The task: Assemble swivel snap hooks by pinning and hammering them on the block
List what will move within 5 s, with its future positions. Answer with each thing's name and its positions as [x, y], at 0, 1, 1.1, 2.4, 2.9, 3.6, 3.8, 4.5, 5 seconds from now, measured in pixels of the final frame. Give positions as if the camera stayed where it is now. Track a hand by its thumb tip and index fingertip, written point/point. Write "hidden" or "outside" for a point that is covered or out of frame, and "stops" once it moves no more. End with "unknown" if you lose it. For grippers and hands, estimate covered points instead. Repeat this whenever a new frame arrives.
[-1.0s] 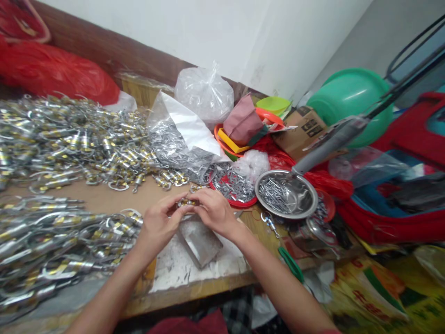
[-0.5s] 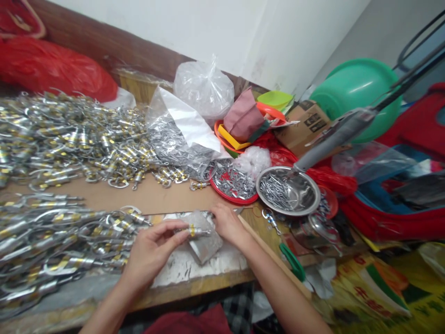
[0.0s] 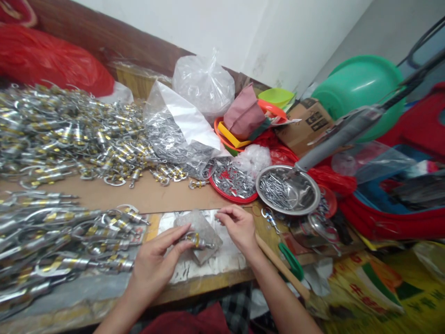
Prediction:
silver and brass swivel snap hook: [195, 239] [193, 242] [193, 242] [189, 253] [192, 252] [189, 256] [189, 255] [190, 253] [187, 250]
left hand: [191, 241]/[191, 226] [193, 246]/[198, 236] [193, 246]/[197, 237] [189, 242]/[189, 245] [191, 245]/[192, 247] [188, 248]/[182, 221] [189, 248]/[181, 219] [188, 248]/[175, 216] [188, 246]/[177, 216]
right hand: [218, 213]/[216, 215] [199, 240]/[209, 225] [201, 241]/[210, 226] [196, 264]/[191, 249] [204, 258]/[191, 248] [244, 193]/[241, 190] [239, 193]/[234, 189] [192, 241]/[187, 244] [198, 249]/[185, 245]

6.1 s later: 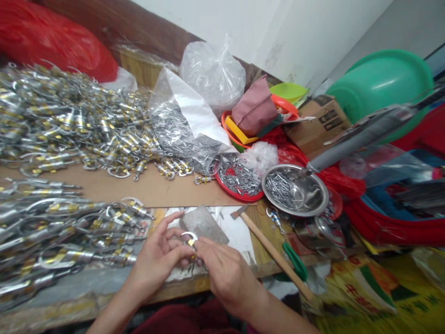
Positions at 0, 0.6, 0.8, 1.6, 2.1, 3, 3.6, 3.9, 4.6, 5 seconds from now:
wooden-handled hammer: [273, 251] [271, 251] [271, 256] [274, 252] [280, 262] stops
silver and brass swivel snap hook: [193, 244] [196, 250] [196, 249] [195, 250] [201, 249] [204, 250] [200, 256] [196, 251] [197, 254] [199, 254]
left hand: [196, 244]/[184, 214] [196, 244]/[185, 215] [196, 244]/[186, 214] [193, 245]/[189, 226] [192, 248]/[192, 247] [198, 250]/[202, 249] [197, 255]/[199, 261] [201, 258]/[196, 230] [196, 257]/[193, 213] [198, 258]/[195, 215]
right hand: [204, 258]/[190, 255] [257, 235]/[256, 229] [257, 247]/[252, 231] [258, 233]/[256, 222] [226, 218]/[217, 217] [207, 257]/[201, 245] [214, 263]/[198, 261] [209, 256]/[201, 251] [221, 213]/[215, 211] [208, 252]/[204, 256]

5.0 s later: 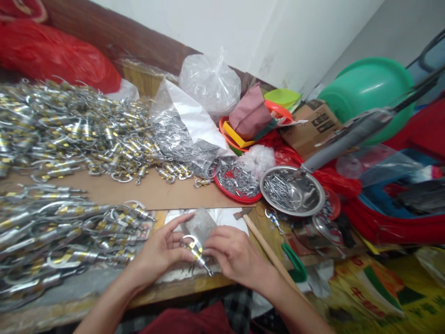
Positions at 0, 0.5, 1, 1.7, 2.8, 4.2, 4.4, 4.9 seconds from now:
wooden-handled hammer: [273, 257] [273, 257] [267, 259] [255, 262] [265, 253] stops
left hand: [197, 256]/[193, 216] [197, 256]/[193, 216] [195, 255]/[192, 216] [196, 255]/[196, 223] [202, 249]/[200, 227] [201, 255]/[198, 230] [201, 249]/[188, 219] [198, 250]/[187, 216]
right hand: [207, 251]/[202, 255] [196, 240]/[189, 239] [256, 245]/[253, 233] [245, 260]/[237, 237] [218, 220]/[212, 217] [209, 257]/[202, 247] [218, 223]/[215, 217] [237, 190]/[231, 177]

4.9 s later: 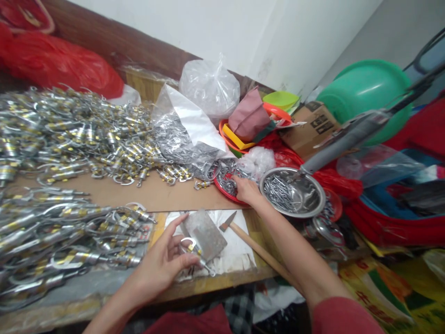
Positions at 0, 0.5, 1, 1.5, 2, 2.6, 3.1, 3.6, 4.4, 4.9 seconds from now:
wooden-handled hammer: [263, 253] [263, 253] [263, 253] [263, 253] [259, 250] [246, 269] [252, 244] [255, 248] stops
silver and brass swivel snap hook: [202, 185] [202, 185] [202, 185] [202, 185] [202, 185] [202, 185] [202, 185] [193, 195] [197, 235] [200, 236]
right hand: [238, 192]/[232, 180] [243, 188]/[237, 187] [200, 244]/[196, 247] [203, 233]/[196, 229] [252, 245]/[250, 240] [243, 268]/[227, 247] [236, 215]/[231, 212] [196, 194]/[194, 193] [234, 189]/[236, 184] [245, 188]/[241, 185]

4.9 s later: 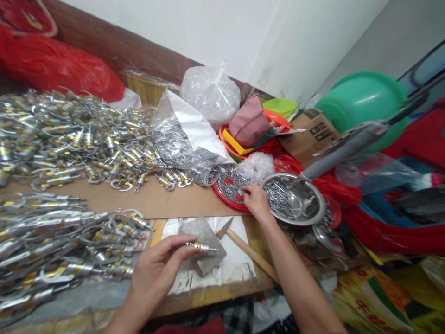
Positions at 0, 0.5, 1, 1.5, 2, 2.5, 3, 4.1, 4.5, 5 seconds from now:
silver and brass swivel snap hook: [200, 247] [200, 250] [207, 250] [201, 257] [206, 260] [208, 256] [203, 263] [197, 277] [197, 272] [195, 272]
left hand: [191, 245]/[194, 240] [193, 247]/[196, 244] [196, 252]/[190, 223] [197, 259]/[202, 243] [199, 258]/[203, 253] [200, 256]/[205, 255] [198, 256]/[201, 259] [196, 263]/[188, 231] [196, 262]/[183, 225] [195, 263]/[180, 226]
right hand: [245, 194]/[241, 191] [237, 191]/[235, 191] [215, 226]/[210, 220] [210, 252]/[203, 249] [218, 271]/[202, 269] [213, 266]/[206, 255] [220, 274]/[205, 264] [242, 198]/[235, 193] [250, 195]/[247, 189] [203, 257]/[194, 233]

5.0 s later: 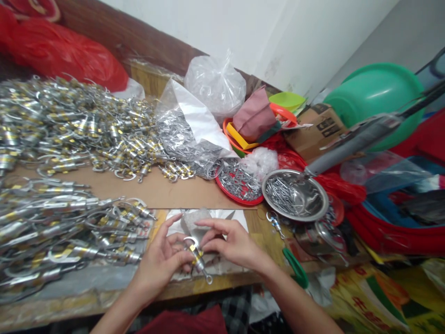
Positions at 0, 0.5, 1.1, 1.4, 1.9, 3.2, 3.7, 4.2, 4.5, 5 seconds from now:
wooden-handled hammer: [264, 258] [264, 258] [261, 256] [262, 263] [257, 269] [269, 257] stops
silver and brass swivel snap hook: [197, 258] [198, 259] [198, 259] [197, 258] [198, 259] [202, 252] [201, 246] [201, 249] [202, 253] [203, 257]
left hand: [196, 250]/[182, 216] [196, 250]/[182, 215] [196, 250]/[182, 216] [196, 251]/[182, 216] [196, 249]/[187, 223] [195, 251]/[201, 249] [198, 250]/[199, 230] [196, 251]/[201, 248] [198, 258]/[199, 255] [198, 259]/[203, 268]
right hand: [204, 246]/[196, 223] [199, 245]/[192, 224] [250, 245]/[249, 239] [255, 268]/[247, 246] [250, 266]/[242, 244] [243, 188]/[242, 187] [210, 237]/[200, 243] [205, 255]/[208, 237] [216, 257]/[205, 256] [218, 270]/[204, 269]

